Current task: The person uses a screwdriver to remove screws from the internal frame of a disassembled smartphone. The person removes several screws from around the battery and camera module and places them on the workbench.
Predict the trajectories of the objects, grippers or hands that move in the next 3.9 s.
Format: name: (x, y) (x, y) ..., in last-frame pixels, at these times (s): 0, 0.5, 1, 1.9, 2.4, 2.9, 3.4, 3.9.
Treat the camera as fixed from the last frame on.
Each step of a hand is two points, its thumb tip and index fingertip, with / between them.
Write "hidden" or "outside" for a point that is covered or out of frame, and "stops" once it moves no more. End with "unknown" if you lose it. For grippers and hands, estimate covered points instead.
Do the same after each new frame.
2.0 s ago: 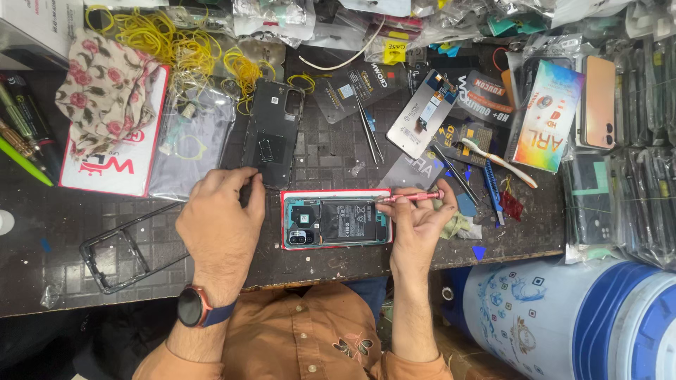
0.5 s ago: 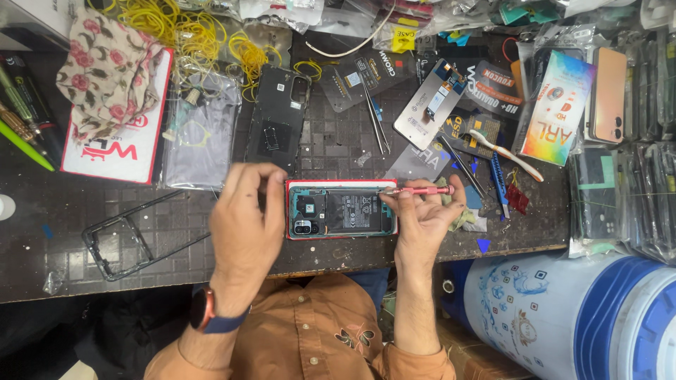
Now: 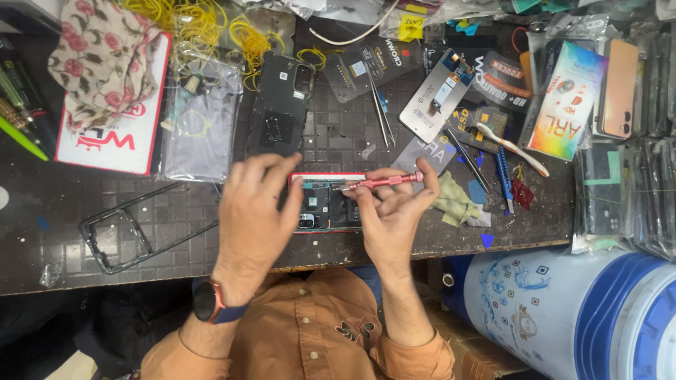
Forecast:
left hand: (298, 182)/(295, 157) (313, 197)/(312, 171) (328, 199)/(320, 186) (326, 199)/(320, 193) (328, 202)/(321, 180) stops

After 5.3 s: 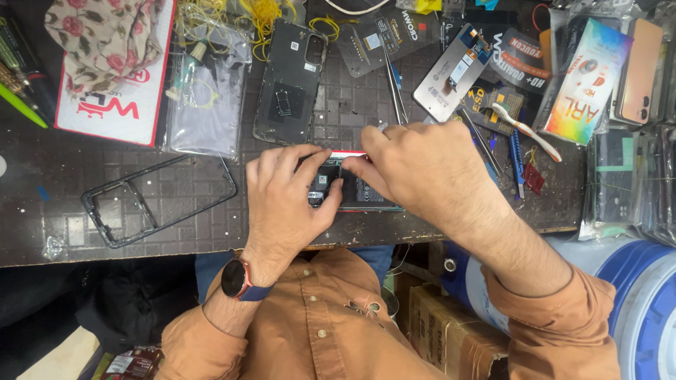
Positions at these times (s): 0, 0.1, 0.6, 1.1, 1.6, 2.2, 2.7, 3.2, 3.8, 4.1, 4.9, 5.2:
pink precision screwdriver: (360, 158) (357, 158) (360, 149) (363, 140) (308, 124) (392, 146) (387, 164) (387, 167) (350, 183) hidden hidden hidden
left hand: (335, 182)/(326, 153) (336, 183)/(326, 154) (335, 183)/(325, 152) (337, 182)/(327, 153) (339, 187)/(321, 155) (330, 198)/(326, 154) stops
right hand: (351, 163)/(387, 148) (352, 169)/(372, 140) (345, 154)/(387, 145) (361, 148)/(367, 117) (306, 129)/(322, 110) (372, 156)/(420, 118) (370, 171)/(412, 134) (367, 174)/(412, 137) (345, 191)/(352, 162) (346, 181)/(348, 163) (350, 182)/(385, 170) (348, 180)/(388, 172)

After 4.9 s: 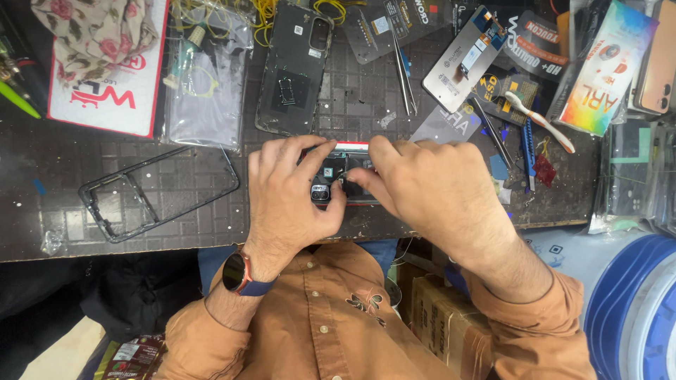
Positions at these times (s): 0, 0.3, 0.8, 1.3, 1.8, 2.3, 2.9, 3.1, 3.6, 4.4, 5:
pink precision screwdriver: hidden hidden (361, 166) (330, 40) (346, 33) (392, 193) (392, 199) (392, 199) (395, 202) (359, 207) (356, 210)
left hand: (335, 185)/(332, 144) (335, 186)/(330, 143) (334, 185)/(330, 145) (336, 183)/(331, 144) (336, 183)/(331, 143) (320, 190)/(326, 145) (320, 189)/(328, 148) (318, 189)/(327, 150) (318, 190)/(326, 149) (323, 184)/(328, 147) (325, 182)/(329, 148)
right hand: (355, 174)/(392, 162) (354, 172)/(395, 164) (360, 174)/(364, 149) (327, 42)/(349, 24) (339, 34)/(369, 13) (378, 196)/(421, 169) (378, 202)/(420, 181) (378, 201)/(421, 181) (379, 203)/(422, 185) (358, 215)/(372, 201) (365, 222)/(374, 211)

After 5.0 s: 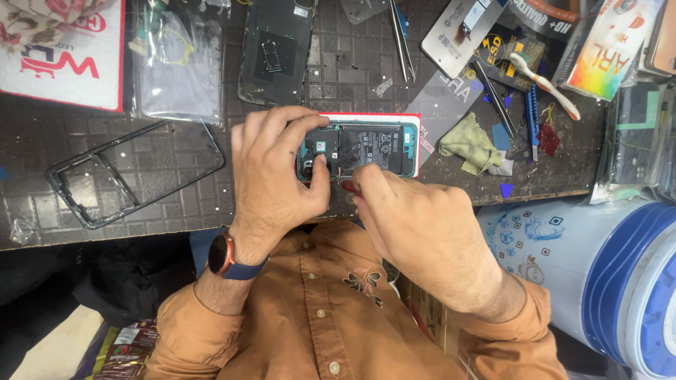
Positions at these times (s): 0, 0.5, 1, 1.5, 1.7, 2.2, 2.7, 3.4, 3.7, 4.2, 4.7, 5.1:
pink precision screwdriver: (352, 187) (377, 191) (391, 186) (378, 199) (366, 195) (362, 187) (357, 177) (355, 176) (355, 180) (352, 179) (383, 150) (324, 27)
right hand: (361, 199)/(371, 187) (348, 194)/(398, 175) (357, 184)/(425, 167) (349, 190)/(400, 195) (345, 191)/(381, 192) (339, 196)/(355, 181) (363, 190)/(381, 169) (362, 189)/(390, 168) (361, 193)/(391, 178) (357, 194)/(380, 173) (363, 165)/(401, 120) (309, 30)/(347, 11)

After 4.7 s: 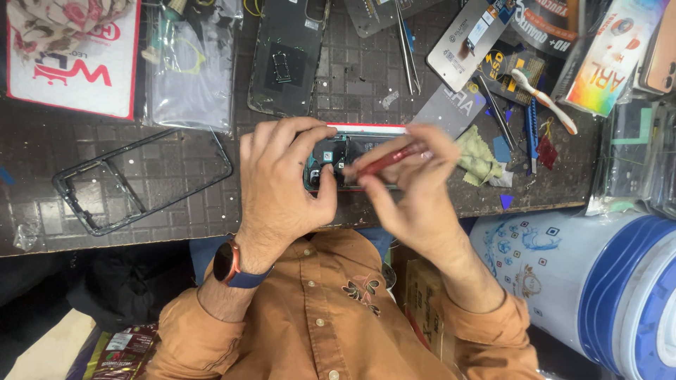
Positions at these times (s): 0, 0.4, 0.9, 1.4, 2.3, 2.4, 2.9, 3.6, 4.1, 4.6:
pink precision screwdriver: (388, 160) (332, 39) (315, 41) (384, 88) (378, 139) (379, 138) (392, 131) (390, 131) (375, 134) (375, 135)
left hand: (325, 171)/(328, 130) (326, 171)/(330, 133) (332, 171)/(330, 132) (318, 176)/(325, 122) (298, 173)/(316, 123) (303, 172)/(318, 126) (339, 160)/(331, 150) (321, 174)/(328, 132) (293, 171)/(321, 131) (292, 170)/(320, 131)
right hand: (366, 174)/(406, 131) (317, 41)/(356, 24) (307, 43)/(336, 26) (358, 95)/(420, 55) (351, 152)/(407, 107) (355, 147)/(411, 100) (376, 132)/(426, 94) (372, 133)/(424, 95) (352, 142)/(401, 96) (353, 143)/(401, 101)

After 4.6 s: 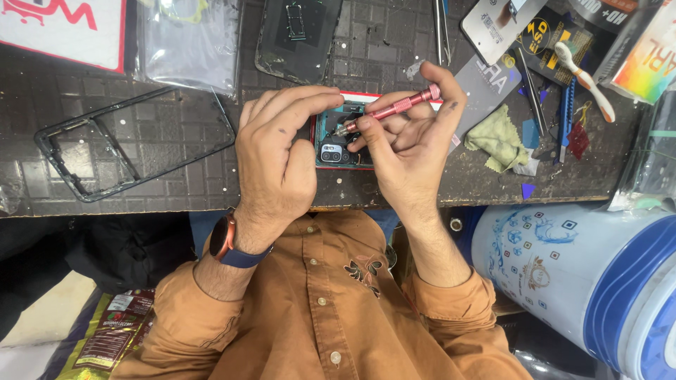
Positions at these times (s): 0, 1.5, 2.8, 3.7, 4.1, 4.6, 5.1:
pink precision screwdriver: (391, 110) (353, 147) hidden (350, 133) (345, 136) stops
right hand: (367, 117)/(424, 73) (335, 148)/(364, 131) (337, 146)/(368, 129) (352, 144)/(382, 109) (352, 146)/(378, 115) (338, 145)/(372, 119) (342, 141)/(347, 109)

